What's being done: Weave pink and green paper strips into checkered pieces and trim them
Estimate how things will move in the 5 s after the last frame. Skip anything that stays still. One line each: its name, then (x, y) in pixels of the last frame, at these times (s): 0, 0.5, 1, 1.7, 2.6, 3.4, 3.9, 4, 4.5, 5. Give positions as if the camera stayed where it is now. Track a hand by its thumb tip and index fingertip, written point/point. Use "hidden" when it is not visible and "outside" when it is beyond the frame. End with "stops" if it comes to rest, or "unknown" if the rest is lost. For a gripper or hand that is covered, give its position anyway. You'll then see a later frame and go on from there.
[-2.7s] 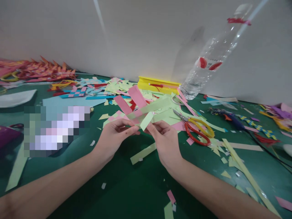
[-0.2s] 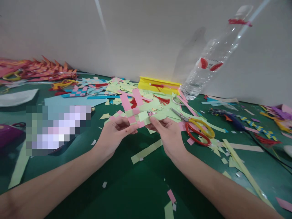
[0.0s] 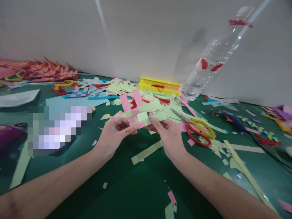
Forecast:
pink and green woven paper piece: (138, 116) (139, 116) (138, 115) (142, 118) (147, 119) stops
left hand: (139, 125)/(134, 128) (139, 125)/(138, 128) (139, 124)/(137, 127) (143, 129)/(144, 130) (143, 130)/(142, 129) (144, 131)/(143, 133) (144, 130)/(143, 132) (144, 130)/(143, 133) (145, 130)/(140, 138) (138, 121)/(136, 131)
right hand: (151, 118)/(149, 121) (153, 117)/(151, 121) (152, 117)/(151, 118) (145, 125)/(141, 126) (148, 125)/(146, 126) (147, 125)/(145, 126) (147, 125)/(144, 127) (146, 125)/(143, 128) (145, 125)/(141, 128) (147, 123)/(146, 127)

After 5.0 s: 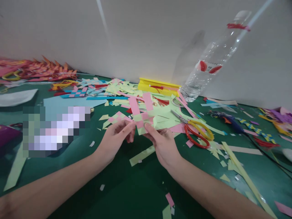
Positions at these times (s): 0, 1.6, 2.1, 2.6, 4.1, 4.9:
pink and green woven paper piece: (144, 120) (130, 122) (131, 122) (130, 122) (129, 124) (141, 133)
red and yellow handled scissors: (191, 128) (191, 128) (191, 128) (191, 128) (184, 131) (170, 139)
left hand: (137, 122)/(135, 132) (132, 118)/(132, 121) (132, 120)/(133, 121) (134, 120)/(134, 123) (128, 121)/(129, 119) (143, 130)/(140, 135)

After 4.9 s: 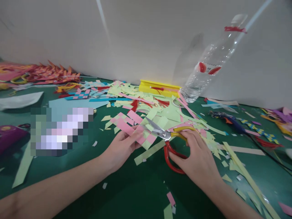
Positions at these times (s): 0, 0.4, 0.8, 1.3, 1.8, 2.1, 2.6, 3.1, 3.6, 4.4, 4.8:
red and yellow handled scissors: (170, 139) (170, 138) (176, 137) (169, 140) (169, 140) (170, 140) (175, 137) (166, 145) (167, 143) (168, 142) (175, 138)
left hand: (144, 130)/(141, 135) (141, 128)/(143, 133) (138, 128)/(140, 127) (148, 134)/(146, 136) (149, 134)/(148, 138) (148, 134)/(146, 138) (144, 131)/(142, 135) (141, 126)/(141, 131) (144, 132)/(139, 139) (144, 129)/(139, 140) (141, 127)/(140, 132)
right hand: (171, 149)/(178, 134) (175, 146)/(176, 134) (174, 148)/(181, 132) (168, 152)/(177, 133) (170, 151)/(177, 133) (171, 150)/(177, 134) (177, 146)/(180, 134) (168, 156)/(175, 136) (168, 154)/(175, 135) (172, 150)/(174, 137) (176, 148)/(179, 134)

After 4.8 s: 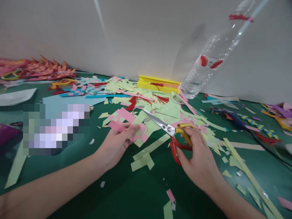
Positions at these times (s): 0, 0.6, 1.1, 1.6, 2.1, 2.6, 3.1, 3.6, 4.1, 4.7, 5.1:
pink and green woven paper piece: (135, 130) (138, 131) (139, 132) (140, 134) (140, 133) (140, 133) (137, 132) (134, 129) (139, 140) (139, 125) (143, 126)
red and yellow handled scissors: (175, 134) (166, 141) (166, 142) (167, 142) (166, 142) (167, 142) (171, 138) (183, 129) (182, 129) (174, 141) (172, 141)
left hand: (139, 124)/(139, 129) (142, 131)/(140, 133) (142, 133)/(138, 135) (144, 135)/(139, 139) (144, 131)/(144, 132) (145, 131)/(142, 133) (143, 129)/(143, 130) (143, 133)/(145, 134) (136, 137)/(146, 122) (137, 128)/(134, 123) (139, 129)/(137, 116)
right hand: (176, 145)/(179, 130) (167, 151)/(172, 133) (168, 153)/(172, 134) (169, 154)/(172, 133) (170, 154)/(172, 134) (170, 152)/(171, 134) (174, 147)/(173, 133) (182, 140)/(185, 126) (180, 139)/(183, 125) (176, 150)/(173, 133) (175, 151)/(172, 132)

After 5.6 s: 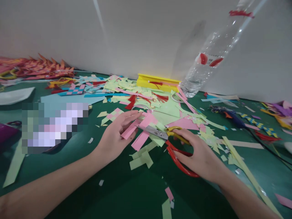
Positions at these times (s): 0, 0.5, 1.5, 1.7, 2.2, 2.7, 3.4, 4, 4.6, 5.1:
pink and green woven paper piece: (142, 125) (141, 125) (138, 127) (137, 127) (138, 120) (139, 122) (141, 125) stops
red and yellow handled scissors: (169, 139) (171, 139) (171, 138) (180, 130) (172, 135) (171, 137) (170, 138) (170, 138) (179, 131) (171, 138)
left hand: (138, 132)/(141, 114) (134, 116)/(138, 122) (131, 120)/(134, 125) (128, 119)/(133, 121) (133, 123)/(137, 123) (136, 126)/(140, 128) (137, 126)/(141, 129) (137, 126)/(139, 129) (135, 124)/(138, 124) (137, 125)/(139, 125)
right hand: (173, 149)/(171, 131) (176, 148)/(173, 131) (178, 144)/(175, 130) (182, 139)/(180, 125) (175, 144)/(178, 127) (176, 144)/(176, 126) (174, 146)/(174, 128) (176, 143)/(173, 128) (183, 138)/(182, 126) (174, 147)/(178, 129)

